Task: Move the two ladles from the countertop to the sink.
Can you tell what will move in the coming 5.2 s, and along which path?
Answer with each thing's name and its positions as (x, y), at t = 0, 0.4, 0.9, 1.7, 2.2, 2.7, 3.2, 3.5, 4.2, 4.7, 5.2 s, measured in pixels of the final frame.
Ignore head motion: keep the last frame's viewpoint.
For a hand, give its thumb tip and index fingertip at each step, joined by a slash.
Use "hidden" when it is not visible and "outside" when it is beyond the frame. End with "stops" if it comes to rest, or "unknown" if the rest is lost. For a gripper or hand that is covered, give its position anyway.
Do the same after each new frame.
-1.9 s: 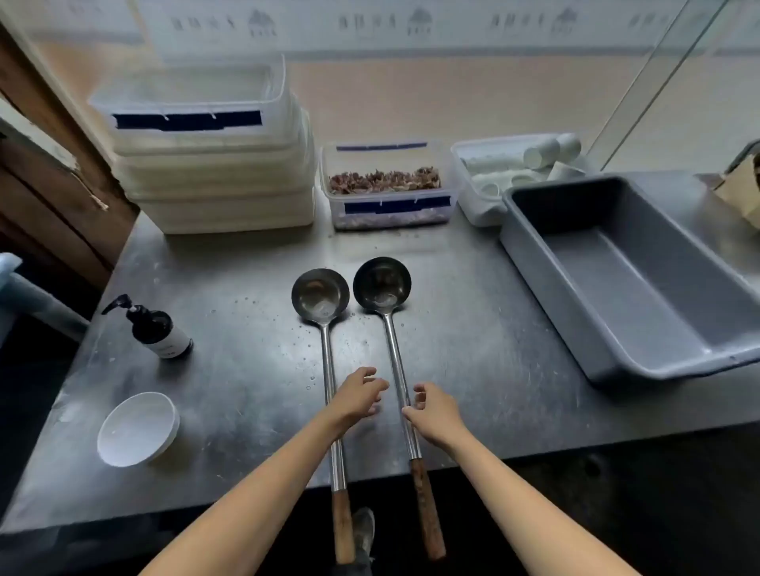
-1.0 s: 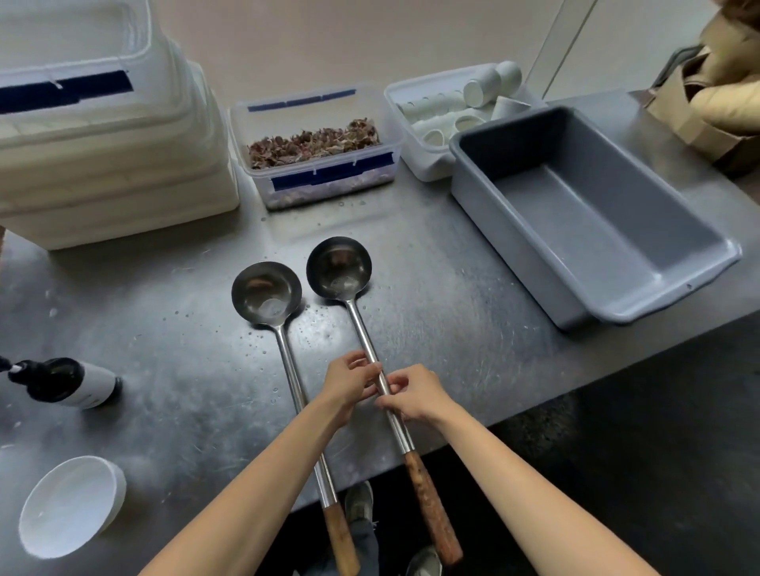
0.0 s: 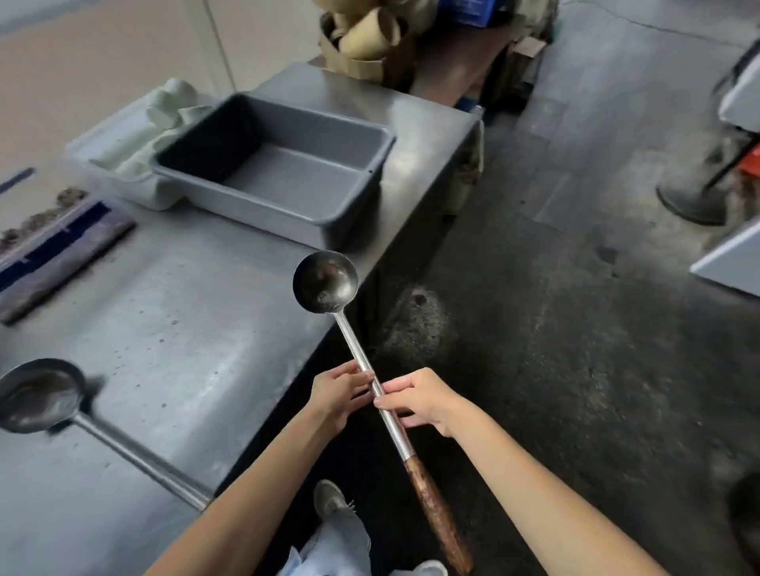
steel ladle with dark wooden handle: (378, 390) (508, 442) (665, 532) outside outside outside outside outside outside outside outside
left hand: (373, 379)/(368, 366) (525, 441)/(518, 425) (738, 557)/(732, 540) outside outside outside outside outside outside outside outside
right hand: (377, 405)/(374, 393) (530, 476)/(521, 458) outside/(728, 575) outside outside outside outside outside outside outside outside

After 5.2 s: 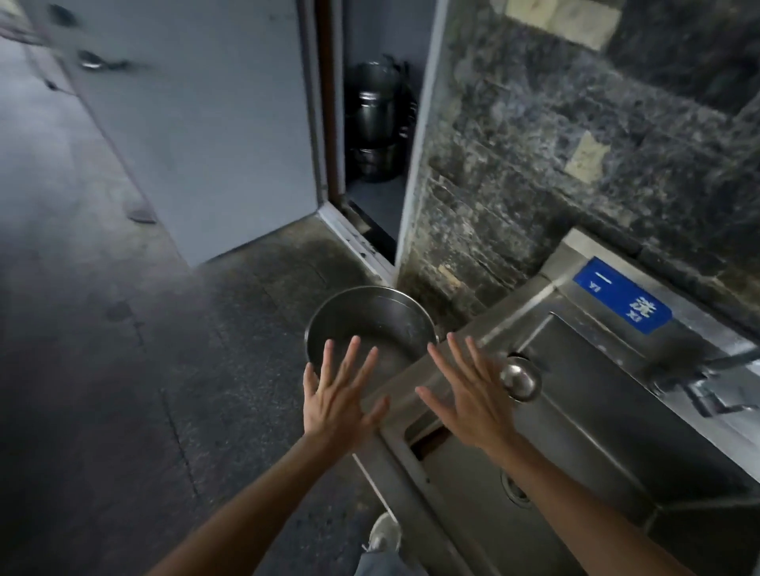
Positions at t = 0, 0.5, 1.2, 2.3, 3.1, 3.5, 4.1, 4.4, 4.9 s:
left hand: (390, 395)/(375, 346) outside unknown
right hand: (421, 386)/(434, 342) outside/(48, 482) unknown

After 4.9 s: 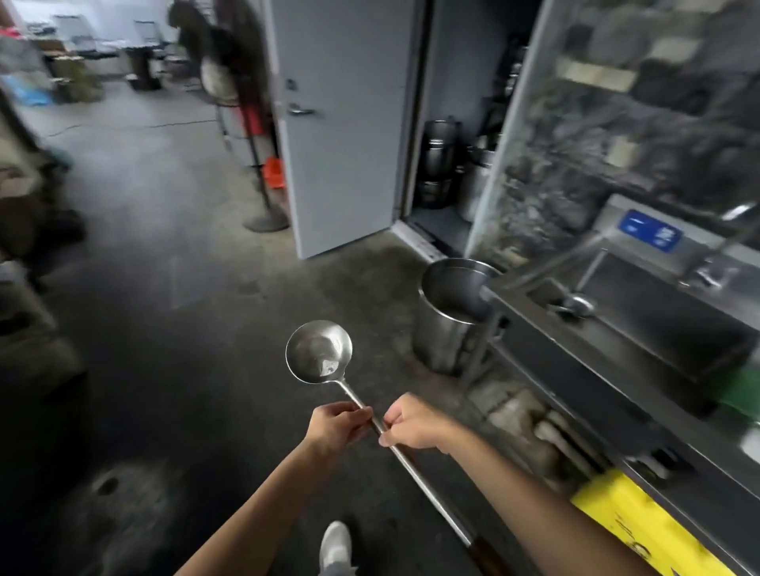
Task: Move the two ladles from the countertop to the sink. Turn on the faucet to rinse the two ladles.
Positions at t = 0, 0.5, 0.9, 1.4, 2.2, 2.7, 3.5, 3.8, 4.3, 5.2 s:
steel ladle with light wooden handle: (398, 453) (554, 400) (640, 368) (682, 341) (680, 374) (672, 386) (683, 359) stops
left hand: (371, 419)/(369, 425) (532, 369)/(535, 371) (628, 337)/(630, 337) (692, 336)/(682, 343) (681, 380)/(684, 376) (667, 394)/(669, 403) (709, 257)/(700, 249) (700, 271)/(697, 271) (696, 270)/(693, 272) (698, 268)/(698, 267)
right hand: (381, 444)/(393, 444) (544, 385)/(549, 389) (626, 351)/(632, 348) (668, 333)/(676, 332) (671, 379)/(674, 394) (660, 393)/(658, 400) (721, 265)/(732, 270) (722, 273)/(715, 277) (727, 277)/(714, 278) (729, 279)/(717, 279)

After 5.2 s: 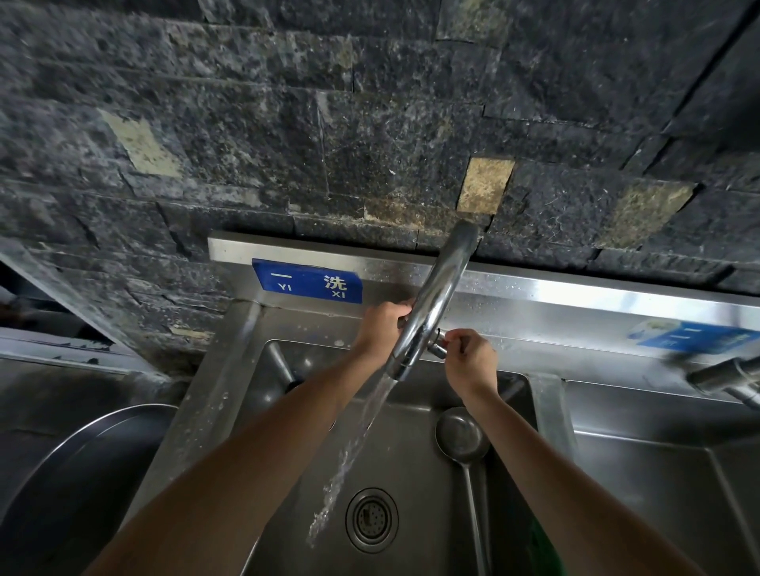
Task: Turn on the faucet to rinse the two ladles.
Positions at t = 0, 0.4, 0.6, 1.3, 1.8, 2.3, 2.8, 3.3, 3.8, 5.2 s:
steel ladle with dark wooden handle: (252, 553) (252, 553) (252, 553) (252, 553) (261, 526) (352, 502) (373, 459) (362, 434) (335, 415) (442, 506)
right hand: (460, 339)/(446, 340) (461, 339)/(446, 339) (460, 341)/(445, 341) (393, 426)/(397, 418) (273, 521)/(268, 533) (342, 504)/(344, 516) (366, 479)/(379, 487) (384, 491)/(405, 505) (346, 446)/(361, 451) (433, 517)/(438, 500)

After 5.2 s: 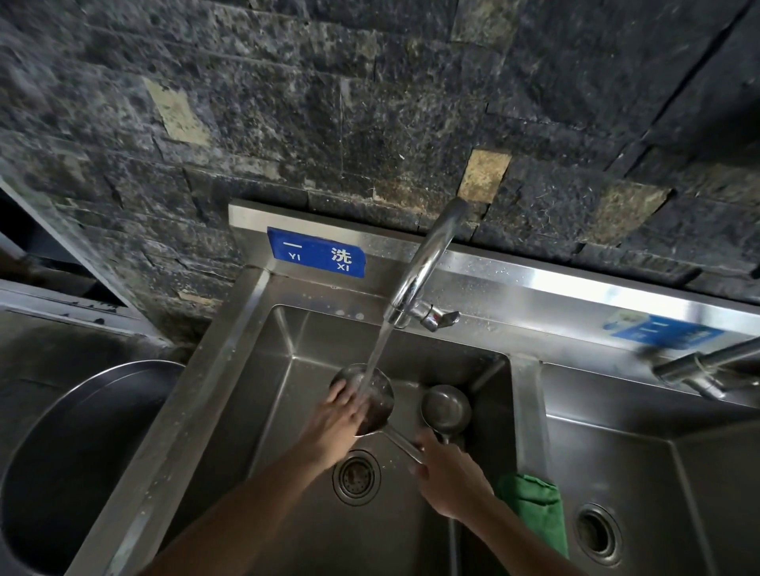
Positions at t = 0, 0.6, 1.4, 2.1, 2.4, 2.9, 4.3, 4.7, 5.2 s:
steel ladle with dark wooden handle: (422, 458) (414, 461) (359, 411) (337, 361) (320, 360) (373, 410) (417, 475) (409, 516) (399, 471)
left hand: (359, 437)/(372, 400) (374, 363)/(373, 392) (337, 369)/(351, 375) (276, 290)/(290, 296) (229, 262)/(247, 265) (338, 380)/(361, 392) (354, 448)/(353, 437) (346, 488)/(356, 452) (325, 420)/(332, 395)
right hand: (412, 463)/(418, 451) (401, 464)/(412, 466) (342, 403)/(348, 401) (339, 379)/(357, 388) (370, 427)/(384, 434) (344, 395)/(343, 405) (394, 435)/(394, 455) (379, 474)/(380, 494) (387, 473)/(392, 486)

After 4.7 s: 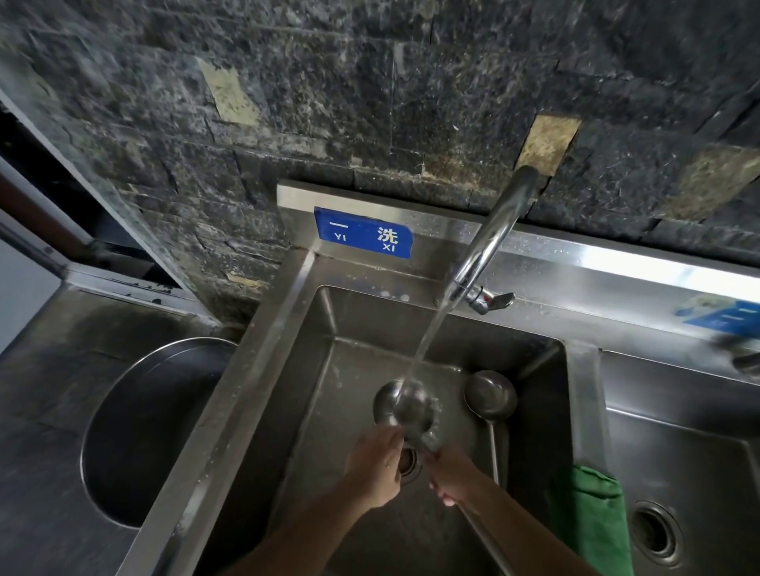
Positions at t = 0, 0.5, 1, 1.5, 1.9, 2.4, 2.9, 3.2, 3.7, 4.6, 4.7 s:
steel ladle with dark wooden handle: (457, 499) (448, 454) (388, 459) (341, 461) (304, 446) (298, 437) stops
steel ladle with light wooden handle: (495, 475) (495, 475) (495, 475) (495, 475) (495, 475) (495, 475) (495, 475) (501, 510) (504, 508) (522, 509) (530, 497)
left hand: (393, 467)/(402, 432) (371, 400)/(378, 375) (375, 449)/(389, 469) (346, 497)/(346, 473) (295, 485)/(302, 451) (302, 493)/(282, 440) (382, 473)/(376, 452) (463, 501)/(455, 487) (463, 467)/(468, 478) (436, 411)/(441, 400) (451, 407)/(451, 400)
right hand: (426, 455)/(427, 475) (436, 455)/(441, 468) (375, 420)/(370, 450) (347, 405)/(340, 420) (322, 417)/(313, 422) (309, 405)/(308, 419) (428, 451)/(427, 455) (491, 488)/(510, 484) (491, 504)/(489, 499) (498, 503)/(507, 496) (504, 488)/(515, 488)

